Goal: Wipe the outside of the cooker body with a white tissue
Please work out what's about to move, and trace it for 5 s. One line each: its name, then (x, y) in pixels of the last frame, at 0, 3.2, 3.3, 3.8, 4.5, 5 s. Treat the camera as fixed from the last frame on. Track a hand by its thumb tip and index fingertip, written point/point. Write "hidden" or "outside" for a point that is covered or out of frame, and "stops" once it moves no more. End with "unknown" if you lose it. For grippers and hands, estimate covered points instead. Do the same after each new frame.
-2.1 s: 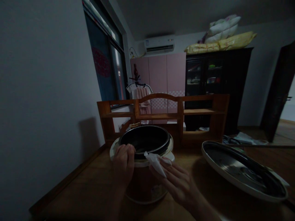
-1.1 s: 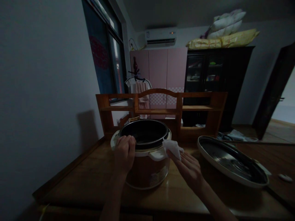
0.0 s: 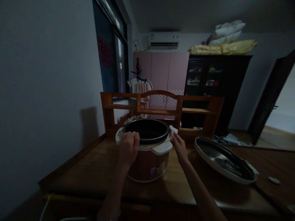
white tissue: (173, 131) (174, 149) stops
left hand: (138, 135)/(140, 140) (140, 138)/(146, 130) (141, 135)/(146, 128) (139, 137)/(141, 140) stops
right hand: (173, 135)/(171, 130) (171, 157)/(172, 147) (171, 157)/(173, 146) (171, 156)/(172, 146) (170, 158)/(171, 148) (172, 152)/(170, 146)

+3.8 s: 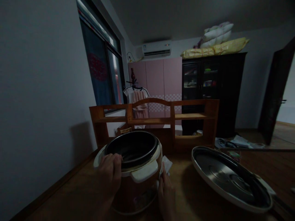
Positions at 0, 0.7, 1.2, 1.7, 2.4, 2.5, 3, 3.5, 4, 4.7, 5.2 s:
white tissue: (166, 165) (166, 165) (165, 165) (164, 153) (165, 162) (165, 157) (164, 160) (170, 167) (165, 157) (165, 163) (171, 161)
right hand: (163, 176)/(164, 163) (163, 178)/(163, 165) (163, 170)/(163, 162) (162, 159)/(162, 151) (162, 168)/(163, 158) (162, 165)/(163, 154) (163, 167)/(161, 158) (170, 168)/(166, 163) (163, 163)/(160, 155) (163, 169)/(161, 161) (170, 167)/(170, 158)

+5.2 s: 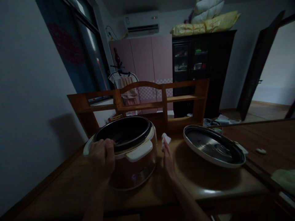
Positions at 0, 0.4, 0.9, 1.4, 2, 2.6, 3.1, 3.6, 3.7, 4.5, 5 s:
white tissue: (165, 141) (159, 133) (159, 138) (159, 139) (159, 137) (159, 138) (159, 141) (159, 137) (159, 138) (159, 142) (160, 139)
right hand: (164, 146)/(163, 138) (159, 141)/(157, 132) (160, 147)/(155, 139) (160, 149)/(156, 140) (160, 148)/(157, 137) (161, 148)/(156, 140) (160, 149)/(156, 142) (160, 149)/(157, 138) (161, 149)/(157, 138) (161, 147)/(157, 143) (161, 147)/(160, 138)

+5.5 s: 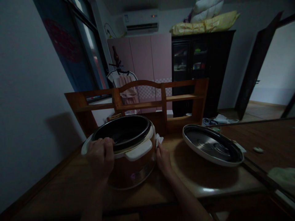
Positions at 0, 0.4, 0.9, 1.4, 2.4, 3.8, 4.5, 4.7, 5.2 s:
white tissue: (159, 141) (159, 145) (159, 146) (160, 135) (161, 138) (158, 151) (159, 150) (157, 146) (156, 131)
right hand: (159, 148)/(155, 140) (158, 149)/(155, 149) (159, 148)/(155, 147) (161, 141)/(158, 133) (163, 143)/(161, 135) (155, 155)/(151, 153) (160, 157)/(158, 149) (156, 154)/(156, 144) (154, 144)/(155, 130)

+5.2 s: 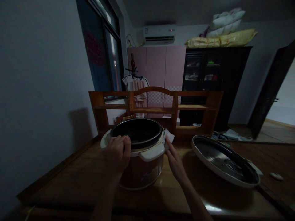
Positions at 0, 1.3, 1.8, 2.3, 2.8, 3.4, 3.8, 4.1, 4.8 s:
white tissue: (169, 137) (167, 155) (165, 164) (166, 151) (166, 162) (164, 170) (164, 169) (164, 169) (165, 163)
right hand: (166, 149)/(167, 135) (163, 163)/(165, 152) (161, 170)/(164, 159) (159, 166)/(163, 150) (161, 171)/(165, 158) (160, 175)/(163, 165) (161, 172)/(163, 164) (159, 174)/(163, 165) (162, 167)/(162, 159)

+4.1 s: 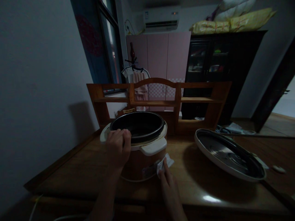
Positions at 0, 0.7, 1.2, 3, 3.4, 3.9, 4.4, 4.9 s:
white tissue: (165, 162) (167, 156) hidden (169, 160) (167, 158) (163, 164) (161, 166) (155, 162)
right hand: (161, 168)/(165, 159) (163, 160)/(164, 152) unknown

